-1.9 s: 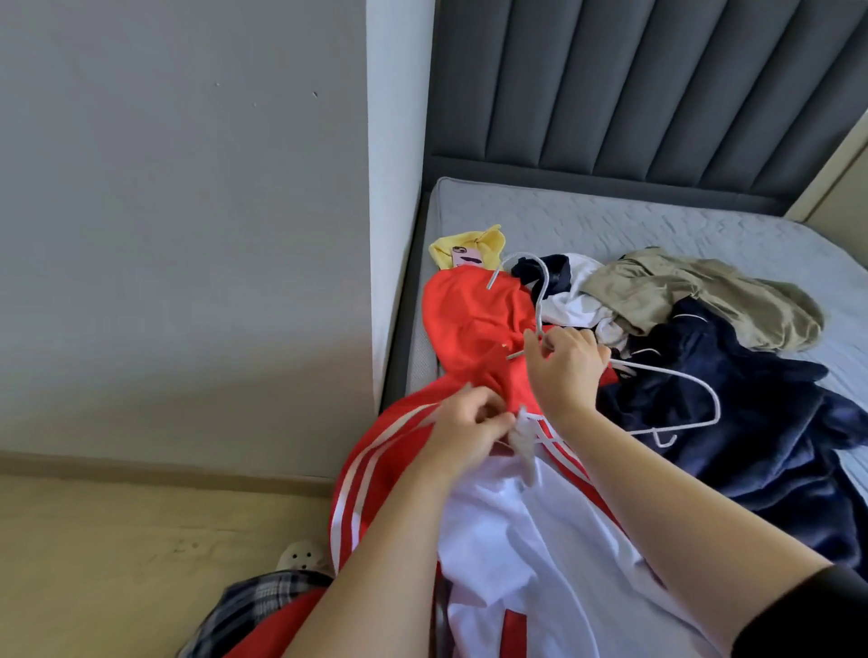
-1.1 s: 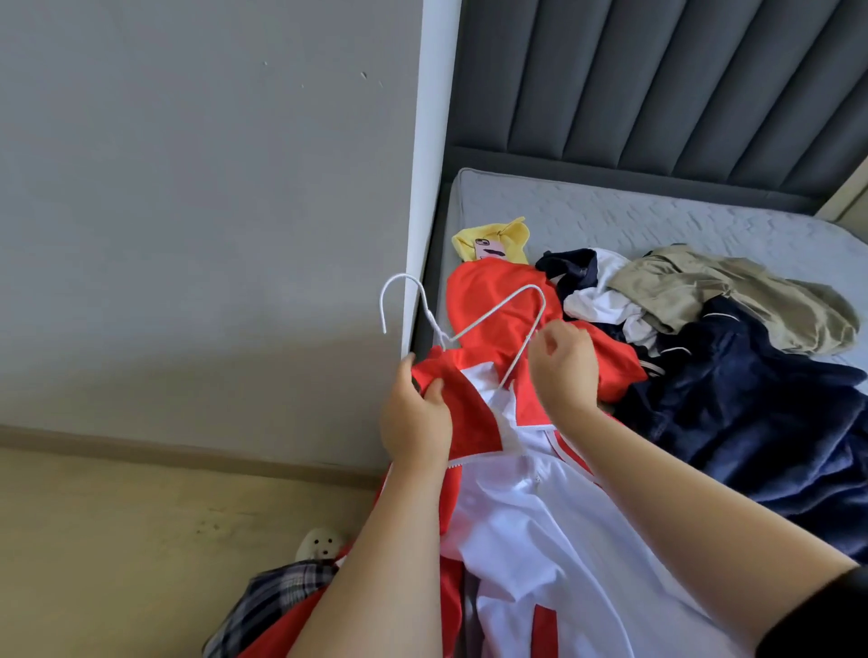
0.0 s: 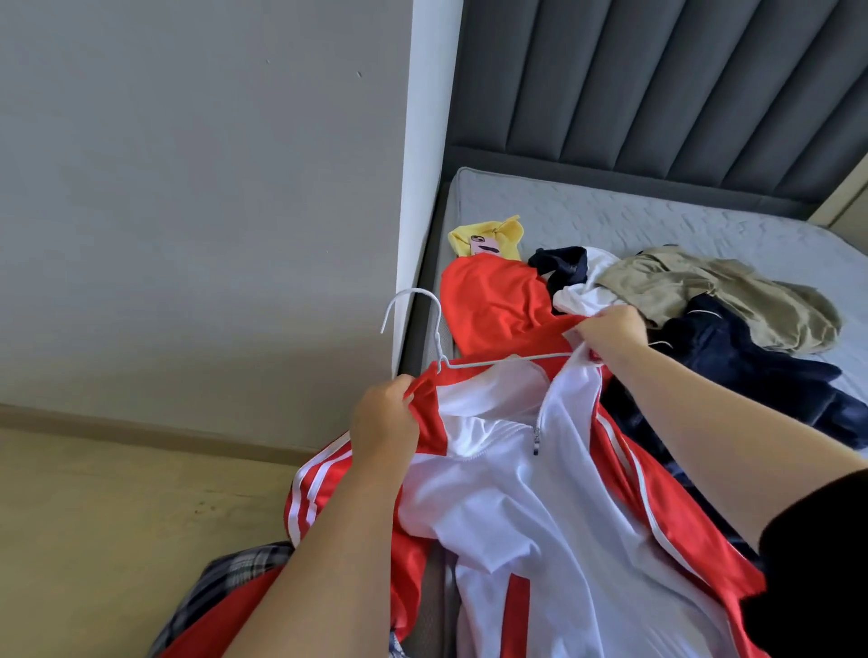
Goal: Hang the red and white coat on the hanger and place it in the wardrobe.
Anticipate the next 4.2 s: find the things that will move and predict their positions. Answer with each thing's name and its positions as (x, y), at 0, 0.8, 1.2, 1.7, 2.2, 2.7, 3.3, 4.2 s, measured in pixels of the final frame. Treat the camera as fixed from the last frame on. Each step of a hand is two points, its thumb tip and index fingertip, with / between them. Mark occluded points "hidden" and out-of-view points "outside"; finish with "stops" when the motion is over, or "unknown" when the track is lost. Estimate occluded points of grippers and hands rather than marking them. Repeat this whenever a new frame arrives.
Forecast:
red and white zip jacket: (536, 522) (434, 419) hidden hidden hidden hidden hidden hidden
white wire hanger: (448, 362) (319, 23) hidden hidden outside outside outside outside
left hand: (400, 389)/(410, 397) (252, 89)/(273, 94) unknown
right hand: (583, 333)/(588, 338) outside unknown

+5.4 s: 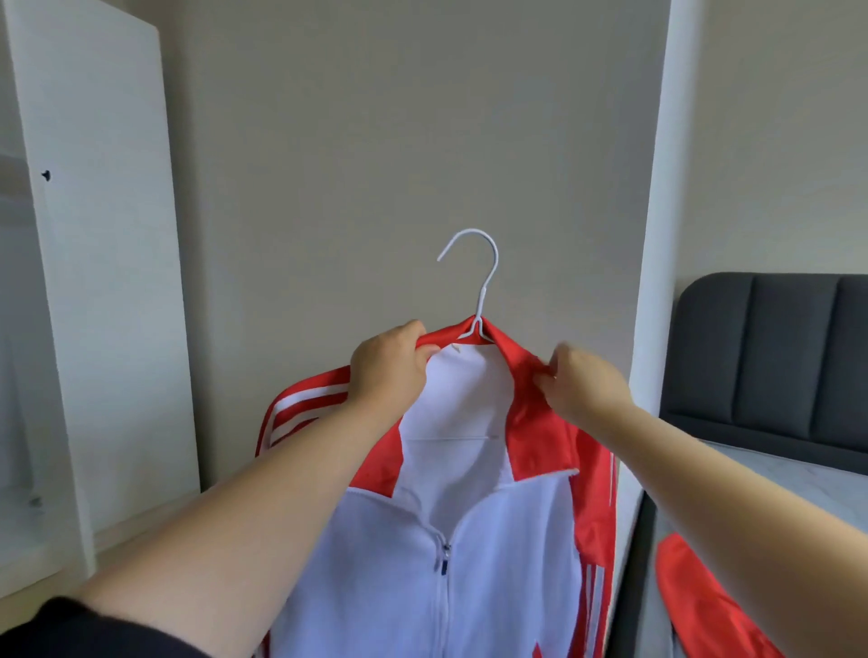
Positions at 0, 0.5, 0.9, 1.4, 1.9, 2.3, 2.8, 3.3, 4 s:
red and white zip jacket: (454, 529) (541, 506) outside outside outside outside outside outside outside
white wire hanger: (479, 322) (559, 236) (757, 150) (745, 547) (748, 638) stops
left hand: (430, 337)/(411, 348) (511, 249)/(485, 266) (719, 179)/(694, 201) (723, 571)/(702, 574) outside outside outside outside outside
right hand: (540, 366)/(557, 361) (628, 266)/(635, 287) outside (851, 597)/outside outside outside outside outside outside

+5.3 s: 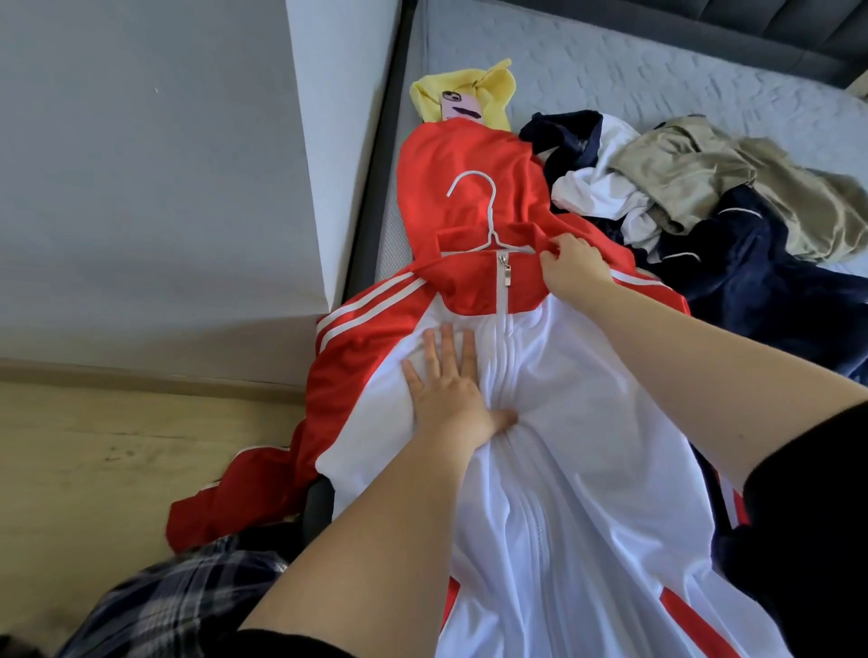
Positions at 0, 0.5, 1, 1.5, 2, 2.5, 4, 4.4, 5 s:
red and white zip jacket: (529, 441) (542, 444) (578, 485) hidden hidden hidden hidden hidden hidden
white wire hanger: (492, 240) (522, 210) hidden hidden hidden hidden hidden hidden hidden
left hand: (515, 406)/(462, 325) (532, 365)/(493, 304) (488, 236)/(426, 15) unknown
right hand: (547, 251)/(554, 242) (559, 218)/(586, 250) unknown

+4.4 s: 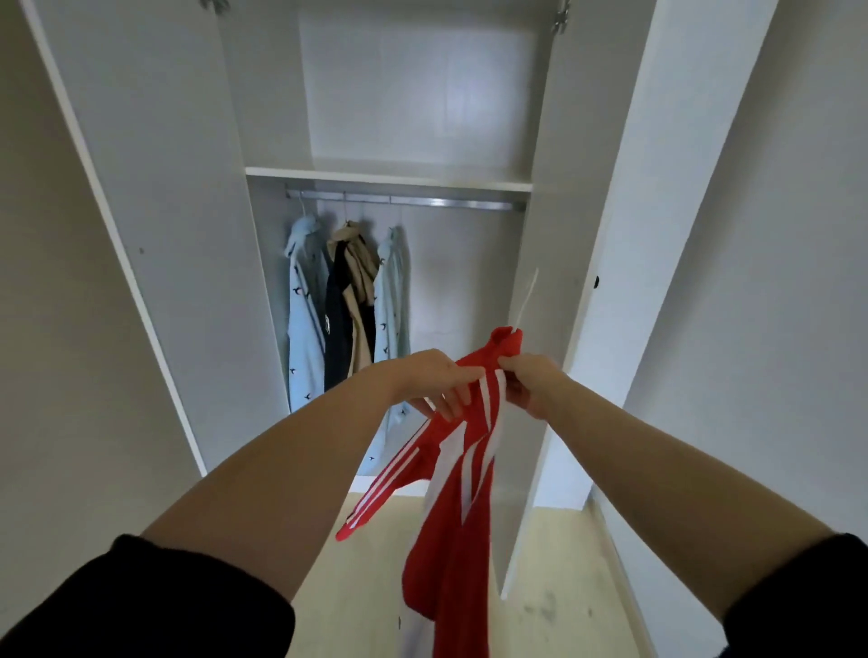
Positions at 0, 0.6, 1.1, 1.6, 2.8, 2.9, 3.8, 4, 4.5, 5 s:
red and white zip jacket: (454, 495) (417, 340) (401, 279) (406, 289) (425, 306) (425, 306) hidden hidden hidden hidden
white wire hanger: (515, 326) (428, 235) (413, 196) (410, 206) (422, 224) (422, 224) hidden hidden hidden hidden
left hand: (484, 372)/(468, 406) (402, 276)/(400, 287) (407, 237)/(406, 238) (417, 254)/(416, 260) (522, 332)/(528, 292) (545, 365)/(555, 320) unknown
right hand: (497, 364)/(495, 367) (429, 271)/(424, 273) (427, 247)/(425, 250) (441, 256)/(439, 259) (570, 337)/(584, 307) (603, 372)/(621, 340) unknown

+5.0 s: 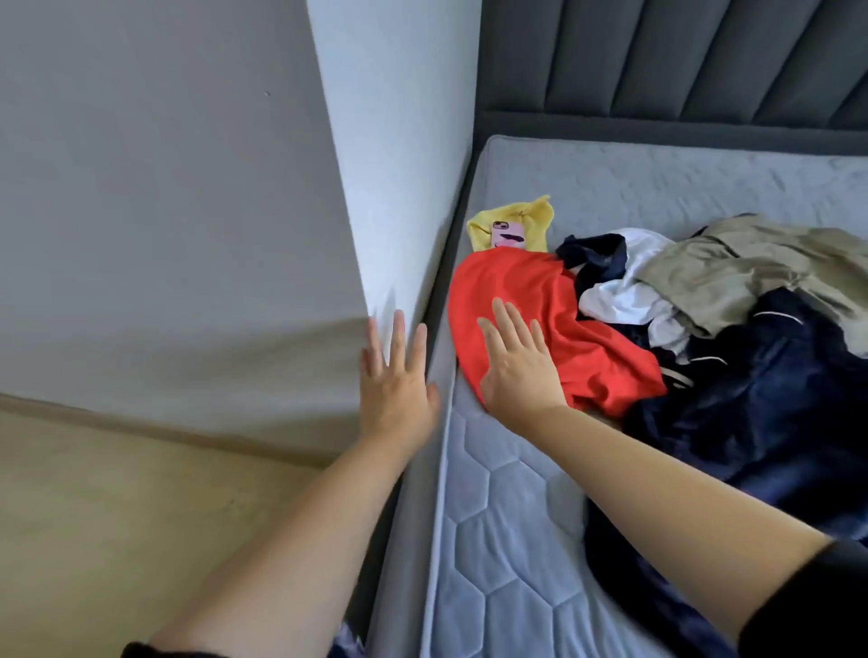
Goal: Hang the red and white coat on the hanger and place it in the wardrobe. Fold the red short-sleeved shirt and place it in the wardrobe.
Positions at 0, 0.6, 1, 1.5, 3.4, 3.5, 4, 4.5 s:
red short-sleeved polo shirt: (549, 326) (535, 343) (531, 353) (503, 436) (426, 490) (425, 495) (487, 456) (470, 516)
left hand: (430, 381)/(418, 321) (508, 457)/(487, 406) (482, 476)/(467, 411) (436, 492)/(451, 484) (322, 459)/(333, 454) (317, 452)/(318, 431) (438, 500)/(439, 505) (433, 469)/(408, 431)
right hand: (495, 366)/(486, 313) (510, 418)/(527, 380) (525, 434)/(524, 432) (482, 518)/(488, 525) (482, 527)/(489, 516) (511, 526)/(502, 522) (566, 387)/(555, 386) (506, 498)/(511, 477)

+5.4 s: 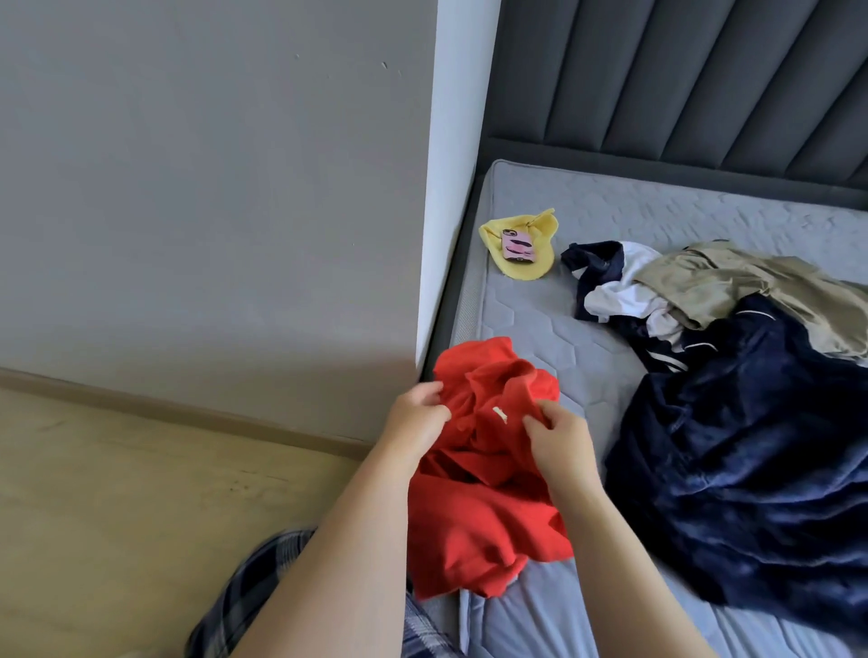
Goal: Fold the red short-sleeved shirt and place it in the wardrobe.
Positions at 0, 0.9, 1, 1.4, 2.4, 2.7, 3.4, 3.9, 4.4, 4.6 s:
red short-sleeved polo shirt: (486, 468) (474, 459) (444, 447) (160, 408) (80, 335) (97, 330) (198, 144) outside (606, 434) (594, 479)
left hand: (444, 414)/(446, 380) (371, 327)/(412, 284) (323, 302)/(362, 249) outside unknown
right hand: (526, 422)/(516, 419) (382, 231)/(377, 238) (322, 178)/(318, 190) outside outside outside unknown

